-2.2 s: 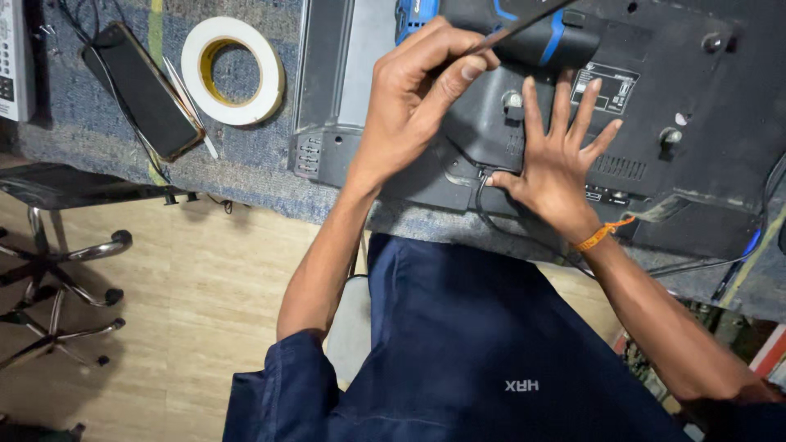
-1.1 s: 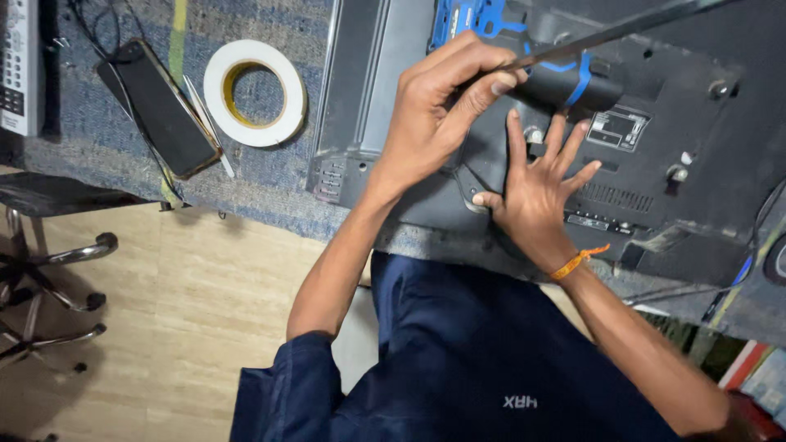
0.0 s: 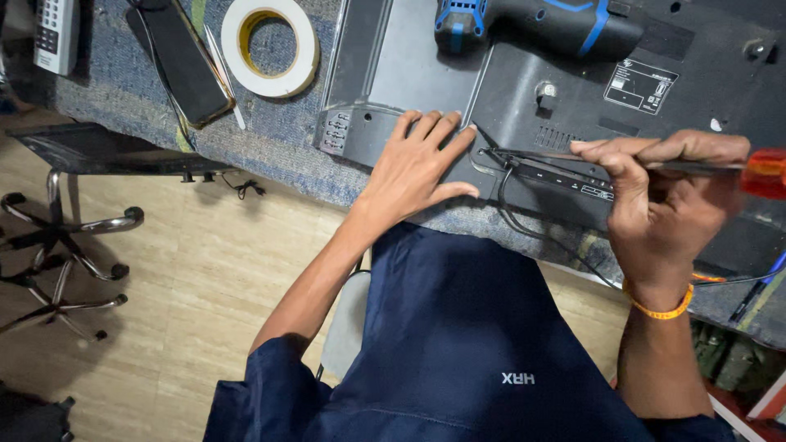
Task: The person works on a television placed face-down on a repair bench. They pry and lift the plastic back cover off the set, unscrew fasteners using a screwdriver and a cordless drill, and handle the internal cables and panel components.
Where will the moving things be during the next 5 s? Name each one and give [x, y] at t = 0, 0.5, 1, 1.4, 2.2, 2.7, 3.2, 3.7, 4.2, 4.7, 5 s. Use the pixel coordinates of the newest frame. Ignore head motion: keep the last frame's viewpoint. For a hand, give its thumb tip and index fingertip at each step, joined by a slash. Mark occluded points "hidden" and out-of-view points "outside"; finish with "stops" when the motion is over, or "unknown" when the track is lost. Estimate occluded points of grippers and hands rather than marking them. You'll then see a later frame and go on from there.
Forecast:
long screwdriver with red handle: [688, 167] [677, 176] [674, 177] [665, 179] [633, 174] [651, 148] [744, 154] [704, 102] [743, 60] [667, 80] [653, 109]
left hand: [478, 193]/[468, 130] [493, 175]/[467, 150] [496, 180]/[467, 148] [495, 180]/[467, 148] [521, 179]/[539, 177] [552, 186]/[565, 140] [696, 182]/[771, 92] [753, 151]/[778, 73] outside [696, 199]/outside outside
right hand: [617, 139]/[658, 153] [599, 151]/[642, 161] [597, 156]/[635, 161] [591, 156]/[625, 162] [530, 153]/[562, 154] [629, 27]/outside [685, 153]/[734, 121] [699, 126]/[738, 81] [731, 101]/[751, 47] outside outside

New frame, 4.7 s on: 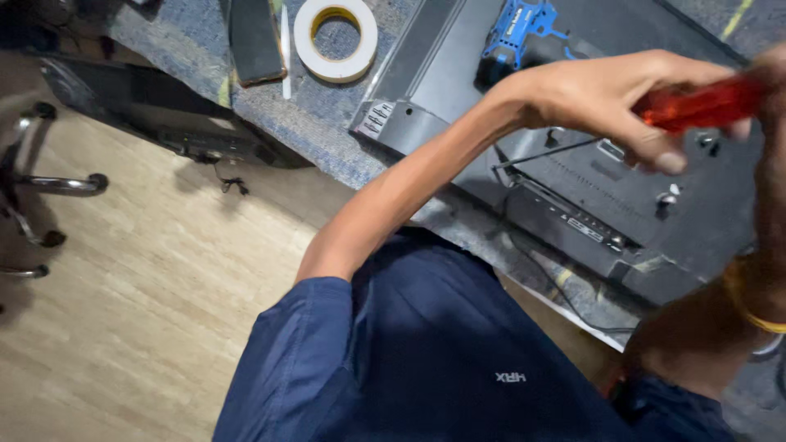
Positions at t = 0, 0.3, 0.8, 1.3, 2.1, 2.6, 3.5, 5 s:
long screwdriver with red handle: [663, 113] [642, 147] [639, 143] [634, 184] [729, 267] [773, 329] outside outside
small screw: hidden hidden hidden hidden [554, 158] [602, 193] [669, 260] [645, 257]
left hand: [684, 188]/[756, 132] outside outside outside [537, 129]/[547, 143] [597, 178]/[606, 192] [595, 276]/[602, 254] [587, 278]/[613, 259]
right hand: [716, 64]/[697, 38] [719, 71]/[702, 45] [673, 86]/[670, 62] [681, 194]/[699, 180] [777, 302]/[755, 288] outside/[784, 334] outside [763, 313]/[769, 316]

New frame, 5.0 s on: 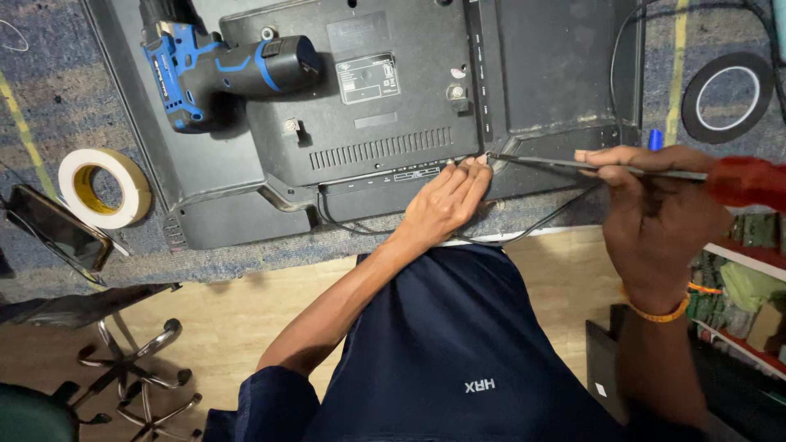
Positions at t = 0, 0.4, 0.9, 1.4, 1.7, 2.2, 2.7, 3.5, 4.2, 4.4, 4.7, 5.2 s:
long screwdriver with red handle: [682, 176] [652, 180] [653, 174] [636, 180] [651, 152] [642, 166] [610, 151] hidden hidden hidden hidden [474, 228]
left hand: [479, 194]/[484, 162] [486, 196]/[486, 162] [488, 197]/[487, 164] [486, 194]/[489, 162] [494, 197]/[491, 164] [499, 201]/[495, 169] [114, 139]/[108, 127] [23, 65]/[19, 67] [72, 87]/[58, 87] [49, 88]/[42, 89] [81, 110]/[97, 114] [326, 148]/[343, 144]
right hand: [603, 159]/[617, 154] [576, 160]/[599, 158] [561, 174]/[571, 149] [549, 153]/[573, 154] [563, 159]/[565, 150] [555, 161]/[558, 150] [564, 132]/[564, 137] [549, 178]/[552, 183] [555, 158]/[558, 166] [559, 158]/[560, 166] [576, 162]/[567, 166] [458, 205]/[495, 205]

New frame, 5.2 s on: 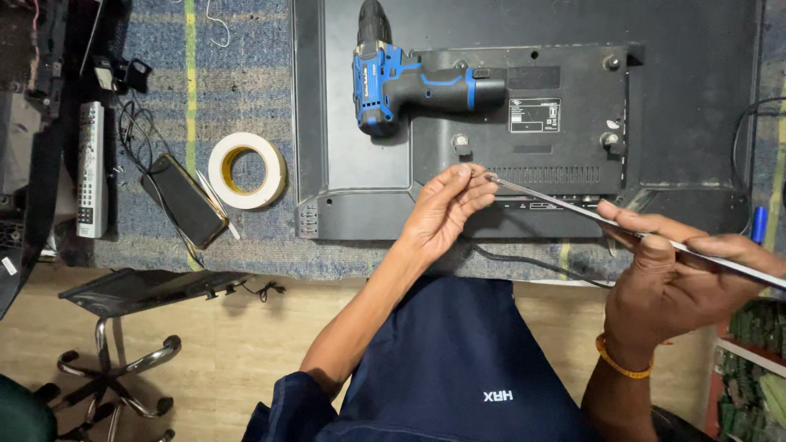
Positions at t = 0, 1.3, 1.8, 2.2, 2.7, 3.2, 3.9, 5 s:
long screwdriver with red handle: [669, 244] [696, 204] [695, 188] [688, 173] [690, 165] [679, 168] [669, 180] [571, 212]
small screw: [490, 177] [530, 191] [533, 189] hidden hidden hidden hidden hidden
left hand: [462, 171]/[478, 171] [349, 170]/[359, 164] [373, 173]/[383, 170] [508, 207]/[511, 162] [482, 205]/[506, 167] [461, 208]/[480, 164] [397, 175]/[403, 162] [376, 158]/[363, 149]
right hand: [654, 222]/[697, 225] [627, 186]/[643, 197] [596, 188]/[617, 163] [587, 184]/[588, 163] [594, 168]/[592, 164] [599, 166]/[596, 162] [628, 173]/[639, 172] [603, 256]/[604, 259]

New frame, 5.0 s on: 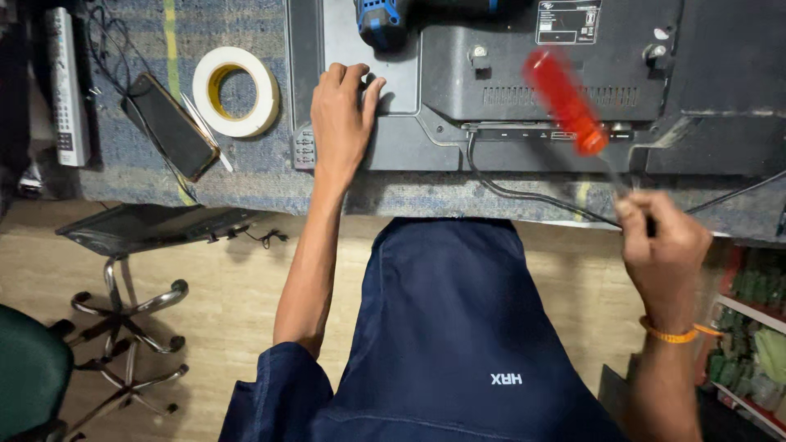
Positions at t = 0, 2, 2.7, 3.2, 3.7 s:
long screwdriver with red handle: [596, 145] [527, 189] [599, 120] [590, 90] hidden
left hand: [380, 80]/[366, 69] [393, 98]/[387, 91] [464, 123]/[447, 125] [466, 128]/[453, 130] [403, 117]/[395, 104]
right hand: [627, 193]/[627, 198] [620, 187]/[621, 180] [648, 163]/[637, 175] [621, 149]/[605, 153] [722, 79]/[730, 57]

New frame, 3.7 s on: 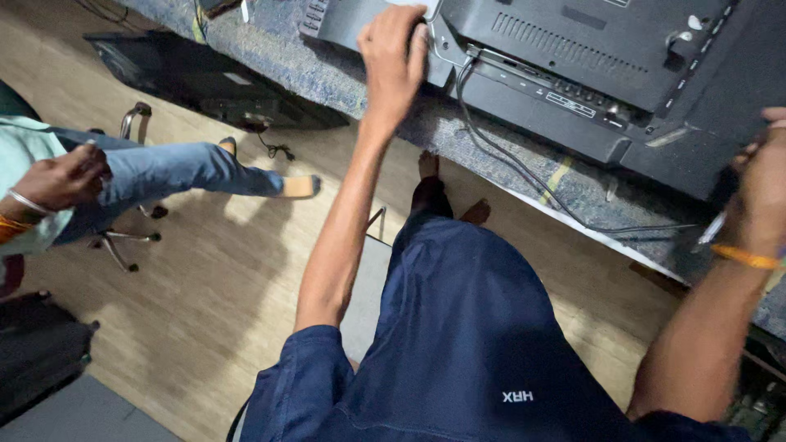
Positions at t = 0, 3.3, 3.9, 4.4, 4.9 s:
left hand: [421, 31]/[418, 13] [443, 35]/[443, 29] [447, 35]/[449, 30] outside [459, 11]/[477, 6]

